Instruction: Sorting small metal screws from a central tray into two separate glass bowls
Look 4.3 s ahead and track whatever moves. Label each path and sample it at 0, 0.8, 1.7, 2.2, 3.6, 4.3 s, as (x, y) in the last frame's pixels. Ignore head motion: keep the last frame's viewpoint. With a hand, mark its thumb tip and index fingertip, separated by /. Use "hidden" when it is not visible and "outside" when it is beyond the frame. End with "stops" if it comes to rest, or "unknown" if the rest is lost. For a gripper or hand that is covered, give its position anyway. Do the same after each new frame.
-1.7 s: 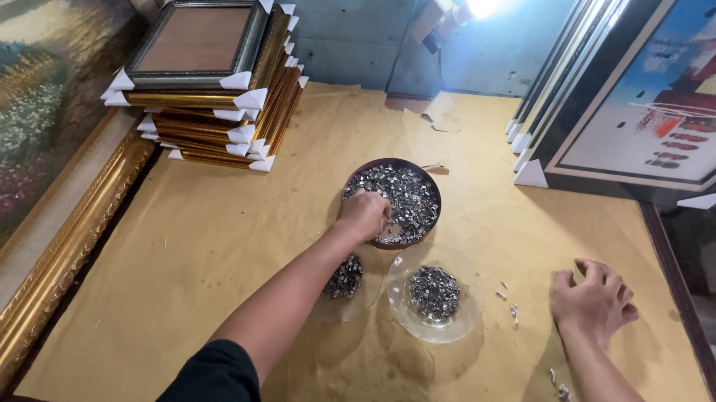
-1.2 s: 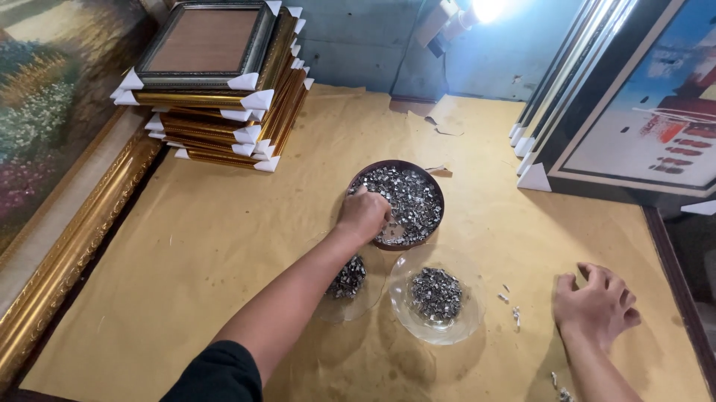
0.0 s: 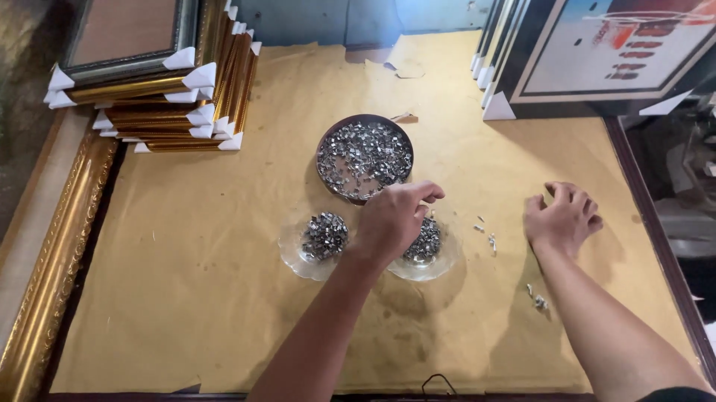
left hand: (426, 211)/(441, 194) (284, 205)/(287, 195) (283, 207)/(275, 194) stops
right hand: (540, 198)/(546, 190) (532, 203)/(528, 197) (362, 189)/(360, 183) (362, 178)/(366, 176) (367, 167)/(370, 173) (364, 172)/(367, 171)

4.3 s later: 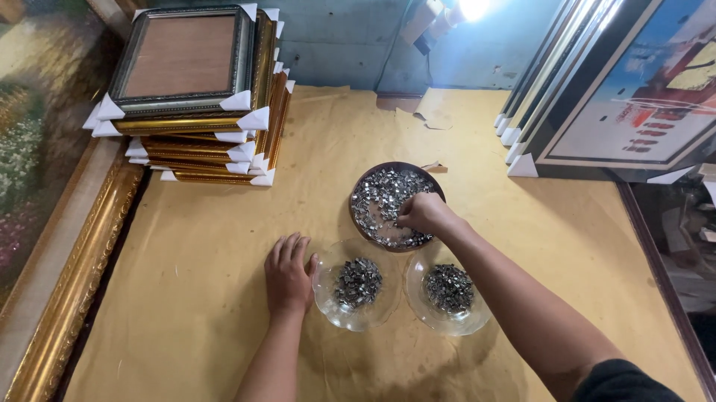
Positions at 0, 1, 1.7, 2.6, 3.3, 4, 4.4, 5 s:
pinch of small metal screws: hidden (404, 209) (385, 215) (378, 204) (439, 215) (385, 262) hidden hidden
right hand: (396, 223)/(397, 220) (406, 207)/(404, 209) (385, 218)/(383, 215) (375, 210)/(377, 206) (445, 219)/(445, 211) (405, 254)/(384, 249) (406, 235)/(385, 225) (406, 213)/(404, 188)

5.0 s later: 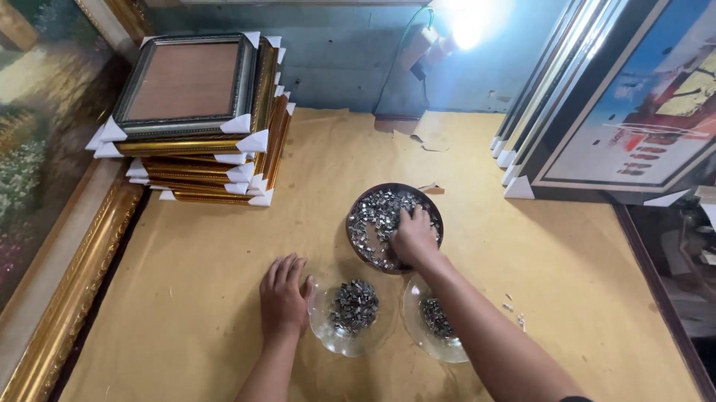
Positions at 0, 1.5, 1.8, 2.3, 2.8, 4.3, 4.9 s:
right hand: (404, 236)/(402, 211) (406, 206)/(402, 208) (399, 215)/(394, 214) (398, 213)/(400, 213) (395, 211)/(398, 215) (389, 213)/(393, 213) (386, 220)/(387, 222)

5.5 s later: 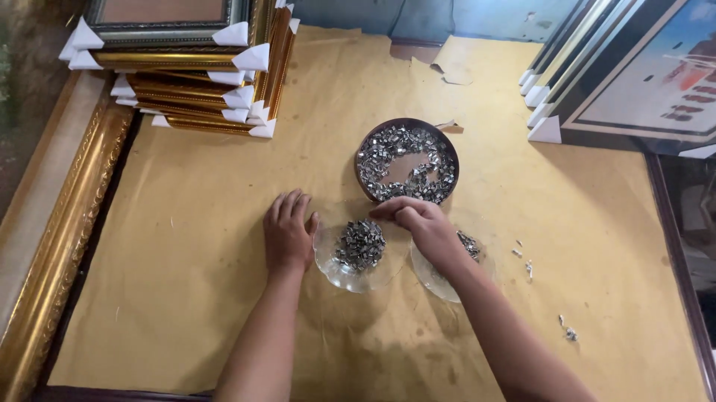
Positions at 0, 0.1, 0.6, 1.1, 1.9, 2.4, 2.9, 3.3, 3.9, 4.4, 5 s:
pinch of small metal screws: hidden hidden hidden hidden hidden hidden hidden (404, 151) (435, 166) (487, 239) (477, 238)
right hand: (397, 215)/(374, 209) (389, 210)/(364, 201) (378, 236)/(372, 213) (387, 170)/(382, 128) (410, 140)/(404, 138) (411, 142)/(405, 134) (404, 144)/(408, 146) (403, 160)/(403, 160) (440, 167)/(436, 163) (508, 242)/(486, 233) (487, 245)/(475, 236)

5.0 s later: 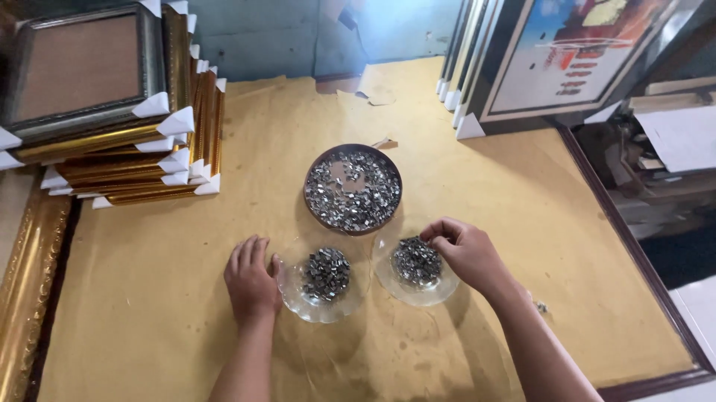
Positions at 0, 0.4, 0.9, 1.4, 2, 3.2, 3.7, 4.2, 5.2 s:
pinch of small metal screws: hidden hidden hidden hidden hidden (353, 207) (383, 210) (328, 262) hidden
right hand: (434, 243)/(422, 237) (358, 228)/(356, 220) (364, 187)/(358, 186) (353, 202)/(347, 193) (357, 198)/(353, 201) (351, 206)/(353, 206) (391, 215)/(380, 209) (342, 265)/(324, 262) (385, 194)/(378, 190)

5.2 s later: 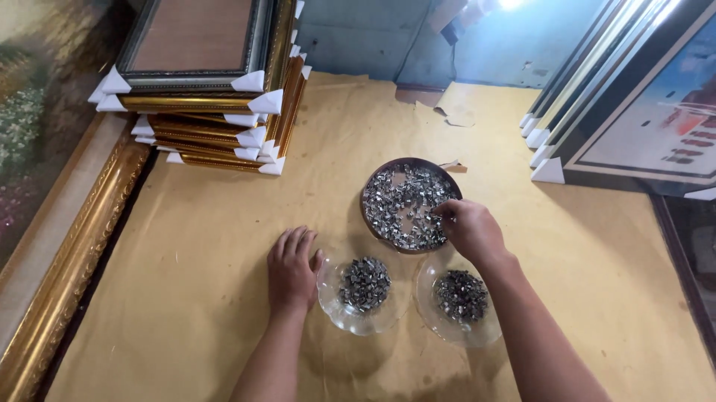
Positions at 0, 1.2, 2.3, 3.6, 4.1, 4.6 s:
pinch of small metal screws: hidden hidden (427, 199) (416, 210) (420, 192) (406, 208)
right hand: (444, 221)/(437, 214) (420, 225)/(419, 222) (423, 201)/(428, 199) (415, 210)/(414, 206) (420, 188)/(424, 187) (404, 205)/(405, 199)

